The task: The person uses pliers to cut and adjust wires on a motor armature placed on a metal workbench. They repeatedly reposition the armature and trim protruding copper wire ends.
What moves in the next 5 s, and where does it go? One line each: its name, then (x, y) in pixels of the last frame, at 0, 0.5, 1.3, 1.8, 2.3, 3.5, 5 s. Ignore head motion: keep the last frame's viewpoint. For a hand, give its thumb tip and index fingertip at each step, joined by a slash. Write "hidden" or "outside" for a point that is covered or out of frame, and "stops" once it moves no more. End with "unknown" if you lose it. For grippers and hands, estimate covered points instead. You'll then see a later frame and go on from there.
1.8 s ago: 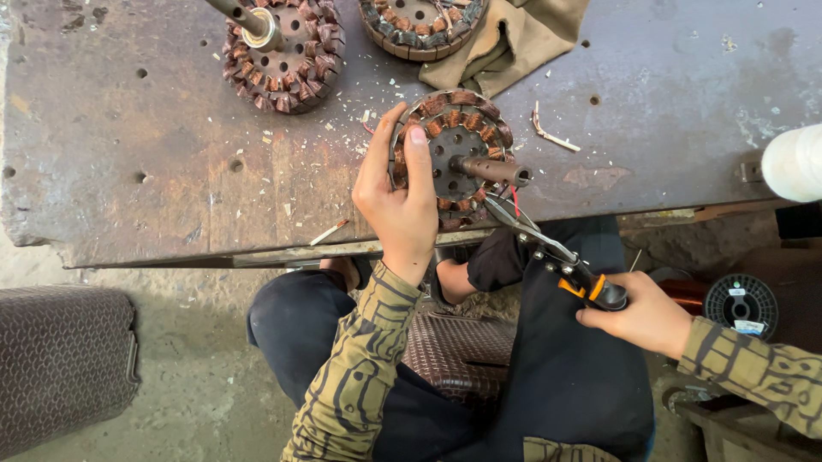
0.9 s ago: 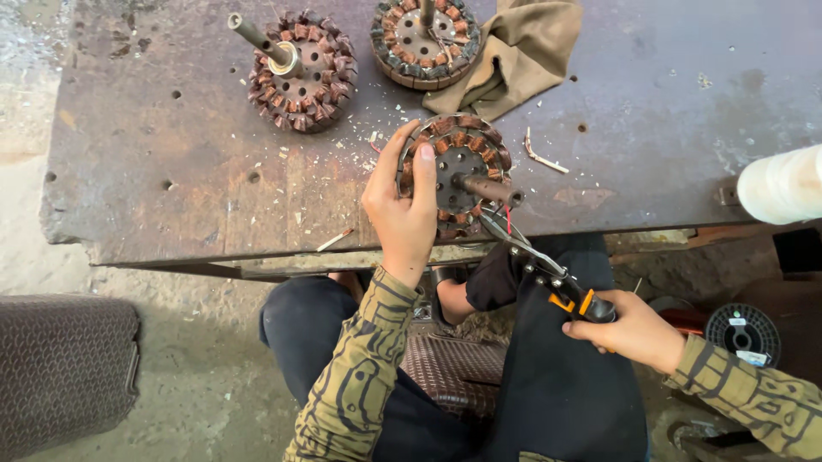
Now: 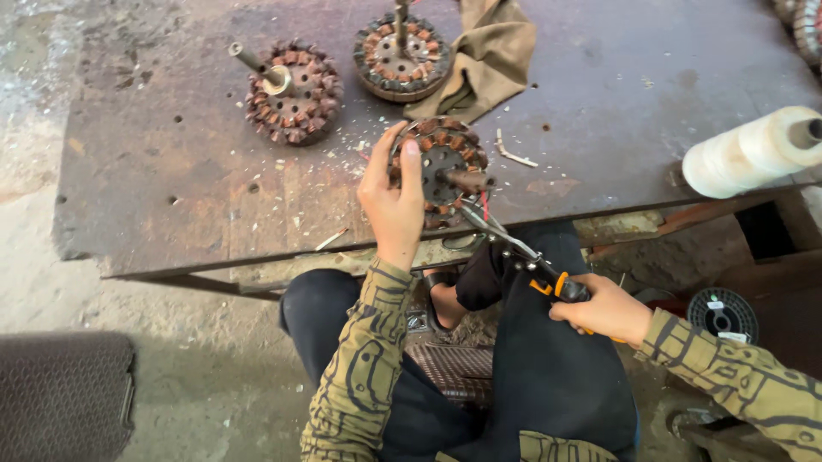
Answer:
orange-and-black cutting pliers: (529, 261) (516, 258) (520, 255) (531, 265) (526, 248) (571, 271) (534, 260)
left hand: (412, 146)/(403, 124) (398, 152)/(392, 133) (399, 144)/(401, 125) (409, 144)/(406, 123) (393, 141)/(394, 126) (409, 149)/(366, 138) (410, 155)/(377, 146)
right hand: (554, 311)/(555, 305) (544, 302)/(548, 284) (543, 300)/(549, 285) (548, 316)/(552, 315) (549, 299)/(559, 294) (578, 323)/(582, 318) (545, 305)/(555, 283)

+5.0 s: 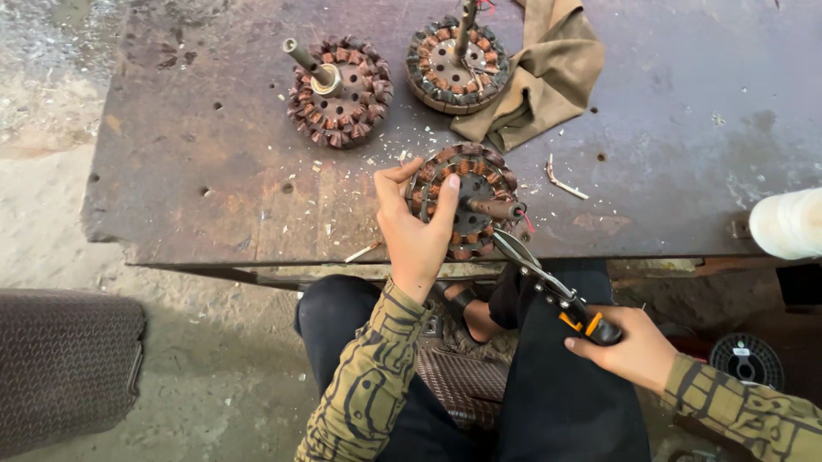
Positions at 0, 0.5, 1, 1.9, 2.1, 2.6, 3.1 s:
left hand: (453, 181)/(419, 166) (454, 180)/(419, 165) (466, 189)/(433, 167) (472, 181)/(440, 156) (470, 186)/(441, 161) (472, 185)/(441, 167) (466, 195)/(434, 175)
right hand: (567, 345)/(579, 322) (557, 333)/(574, 326) (561, 346)/(582, 356) (560, 340)/(572, 327) (570, 342)/(583, 342) (571, 342)/(577, 338) (573, 336)/(577, 325)

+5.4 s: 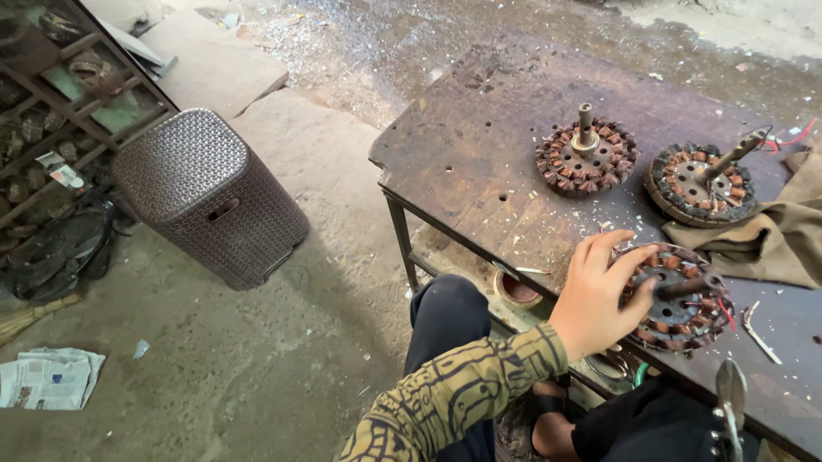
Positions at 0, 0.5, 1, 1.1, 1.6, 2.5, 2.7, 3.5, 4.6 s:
copper-wound motor armature: (668, 298) (671, 304) (671, 304) (671, 304) (671, 304) (671, 304) (677, 284) (655, 295) (653, 290)
orange-and-black cutting pliers: hidden (726, 431) (705, 433) (688, 438) (707, 415) outside outside (715, 461) (732, 460)
left hand: (650, 288)/(648, 252) outside/(709, 400) outside/(722, 441) outside/(729, 447) outside (696, 320)/(682, 297) (673, 258)/(663, 234) (664, 264)/(647, 222) (649, 257)/(635, 223)

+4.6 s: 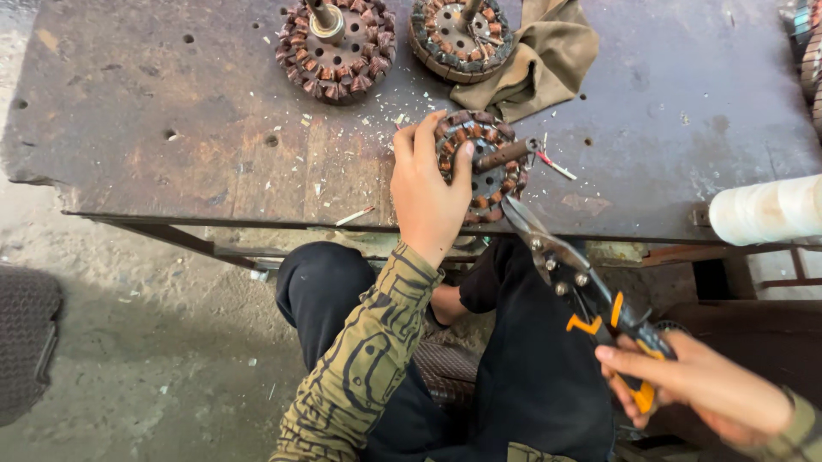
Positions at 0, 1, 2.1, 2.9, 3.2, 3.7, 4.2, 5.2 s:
copper-wound motor armature: (475, 166) (464, 170) (445, 176) (452, 178) (416, 170) (403, 179) (394, 189) (460, 183)
orange-and-black cutting pliers: (579, 285) (554, 277) (544, 278) (551, 276) (524, 261) (519, 260) (516, 263) (551, 283)
left hand: (466, 147)/(439, 114) (460, 146)/(435, 114) (467, 144)/(446, 112) (481, 147)/(468, 112) (463, 134)/(442, 102) (458, 129)/(430, 105) (453, 129)/(423, 111) (492, 143)/(470, 108)
right hand: (602, 352)/(622, 376) (569, 337)/(576, 345) (562, 322)/(570, 316) (565, 317)/(575, 333) (541, 310)/(552, 317) (544, 305)/(551, 299) (539, 305)/(547, 304) (565, 322)/(573, 331)

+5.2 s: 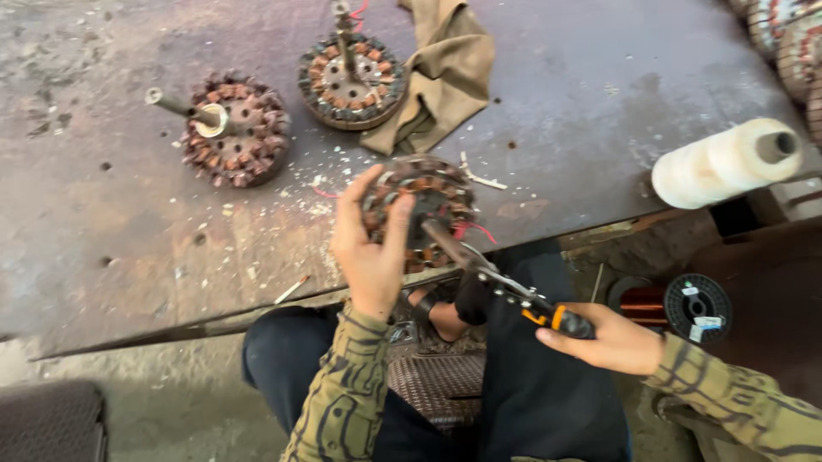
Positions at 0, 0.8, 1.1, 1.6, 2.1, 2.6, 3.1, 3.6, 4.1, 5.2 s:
copper-wound motor armature: (417, 212) (429, 218) (434, 219) (432, 209) (439, 213) (405, 204) (415, 204) (420, 201) (419, 205) (403, 209)
orange-and-black cutting pliers: (523, 298) (533, 293) (531, 307) (515, 295) (521, 303) (493, 297) (512, 344) (517, 332) (514, 307) (493, 299)
left hand: (404, 199)/(374, 171) (415, 200)/(387, 175) (425, 200)/(402, 168) (422, 197)/(397, 170) (427, 203)/(409, 172) (387, 182)/(368, 163) (392, 180)/(366, 139) (397, 182)/(370, 142) (403, 188)/(376, 154) (382, 190)/(356, 163)
right hand: (542, 337)/(556, 342) (536, 325)/(552, 318) (541, 350)/(544, 339) (530, 330)/(541, 322) (528, 337)/(534, 312) (524, 354)/(525, 330) (548, 411)/(533, 389) (543, 403)/(519, 380) (536, 366)/(514, 344) (532, 354)/(506, 325)

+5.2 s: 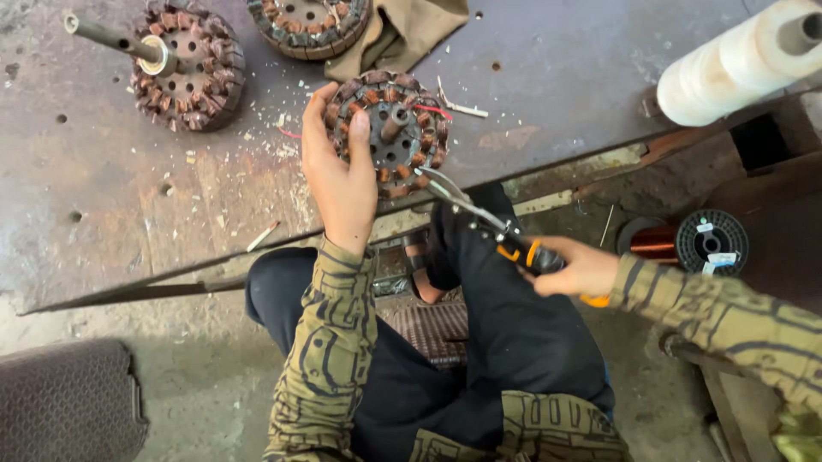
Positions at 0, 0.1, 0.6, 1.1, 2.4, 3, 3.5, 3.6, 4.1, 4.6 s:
copper-wound motor armature: (387, 132) (389, 130) (397, 137) (393, 136) (394, 138) (390, 142) (392, 141) (396, 139) stops
orange-and-black cutting pliers: (498, 231) (500, 223) (492, 229) (499, 230) (517, 232) (507, 237) (510, 244) (511, 240) stops
left hand: (361, 111)/(330, 81) (363, 115)/(331, 86) (367, 124)/(337, 97) (367, 120)/(337, 89) (375, 131)/(341, 87) (378, 122)/(348, 92) (375, 108)/(346, 86) (377, 112)/(348, 87) (388, 114)/(362, 92) (382, 107)/(354, 81)
right hand: (538, 284)/(512, 256) (539, 282)/(510, 248) (518, 266)/(510, 232) (542, 287)/(518, 260) (555, 294)/(523, 270) (543, 280)/(526, 256) (539, 298)/(515, 254) (551, 306)/(517, 265) (537, 287)/(516, 240) (547, 303)/(508, 273)

